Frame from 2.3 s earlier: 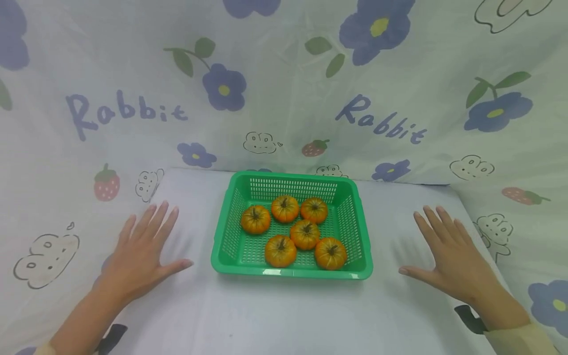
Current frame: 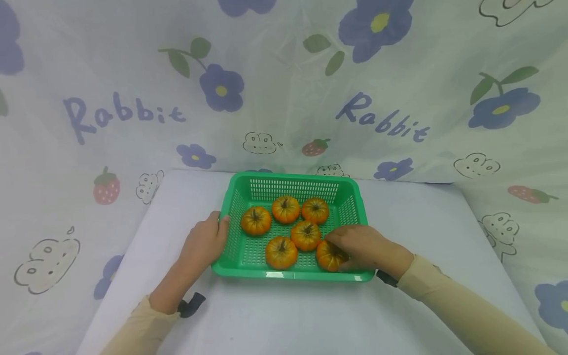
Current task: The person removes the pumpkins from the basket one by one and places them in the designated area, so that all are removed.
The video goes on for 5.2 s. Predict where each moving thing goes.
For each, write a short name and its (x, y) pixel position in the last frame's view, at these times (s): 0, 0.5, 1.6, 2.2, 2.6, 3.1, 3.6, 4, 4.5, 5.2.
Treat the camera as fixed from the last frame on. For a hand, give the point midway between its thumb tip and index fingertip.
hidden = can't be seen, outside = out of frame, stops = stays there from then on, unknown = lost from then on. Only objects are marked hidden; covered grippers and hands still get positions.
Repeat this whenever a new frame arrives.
small orange pumpkin: (331, 255) (330, 256) (339, 239) (354, 226) (367, 216) (379, 209) (381, 211) (379, 216) (377, 218) (376, 220)
right hand: (329, 258) (329, 259) (339, 240) (355, 228) (368, 217) (380, 209) (382, 211) (380, 216) (379, 219) (378, 221)

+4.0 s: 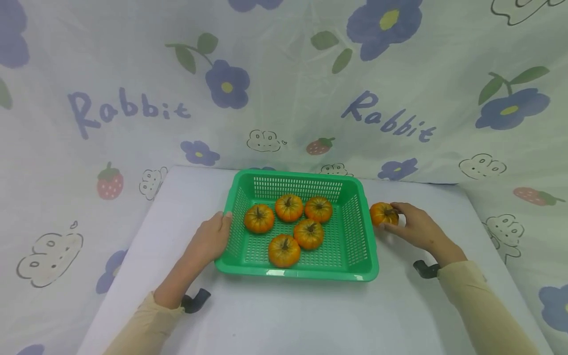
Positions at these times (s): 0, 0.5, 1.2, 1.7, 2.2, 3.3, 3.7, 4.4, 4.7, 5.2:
right hand: (384, 216) (383, 219) (381, 221) (383, 221) (386, 219) (369, 211) (355, 215) (333, 226) (328, 227) (315, 228)

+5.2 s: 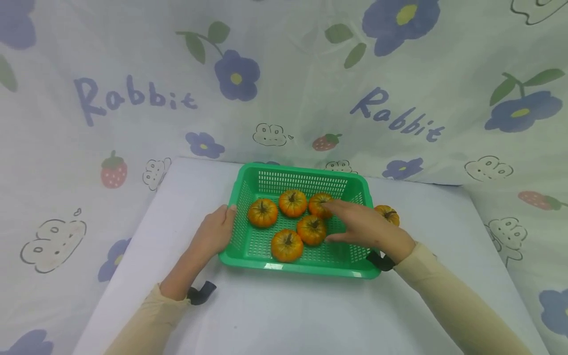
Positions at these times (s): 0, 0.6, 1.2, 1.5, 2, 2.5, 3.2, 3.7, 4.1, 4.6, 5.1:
small orange pumpkin: (311, 231) (311, 231) (311, 231) (312, 233) (312, 232) (313, 233) (313, 233) (314, 229) (318, 221) (342, 214) (374, 210)
right hand: (320, 225) (308, 226) (305, 231) (305, 234) (307, 235) (312, 234) (312, 235) (314, 230) (318, 224) (343, 216) (376, 214)

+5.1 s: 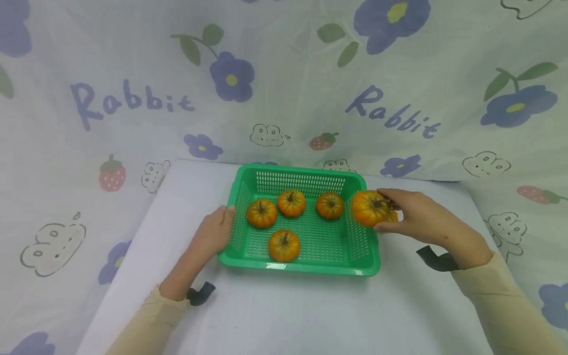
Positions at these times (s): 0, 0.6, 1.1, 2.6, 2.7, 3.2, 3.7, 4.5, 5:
small orange pumpkin: (371, 208) (403, 201) (413, 200) (407, 216) stops
right hand: (373, 211) (405, 206) (418, 207) (414, 225) (413, 225) (415, 222) (414, 212) (355, 202) (314, 212)

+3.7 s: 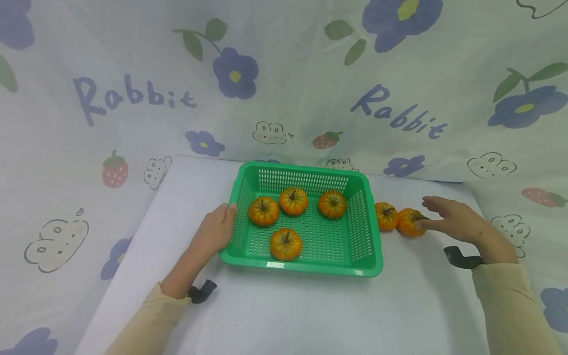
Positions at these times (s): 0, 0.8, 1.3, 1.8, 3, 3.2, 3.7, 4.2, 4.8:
small orange pumpkin: (286, 245) (286, 245) (286, 245) (286, 245) (285, 246) (285, 245) (285, 244) (293, 242) (304, 235)
right hand: (417, 214) (359, 203) (316, 212) (296, 223) (281, 238) (281, 238) (282, 238) (289, 236) (302, 227)

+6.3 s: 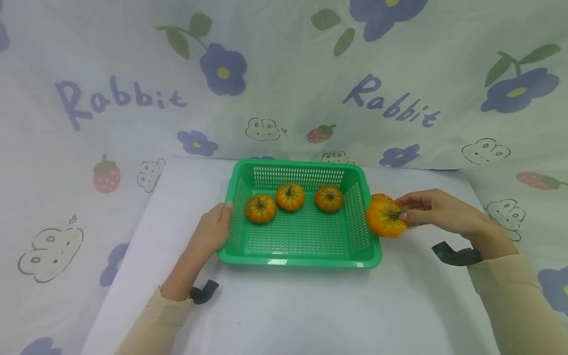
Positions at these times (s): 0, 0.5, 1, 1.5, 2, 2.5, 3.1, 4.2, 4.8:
small orange pumpkin: (387, 218) (400, 220) (395, 230) (389, 233) (384, 237) stops
right hand: (396, 212) (411, 215) (400, 226) (392, 230) (388, 232) (389, 231) (394, 224) (366, 197) (336, 185)

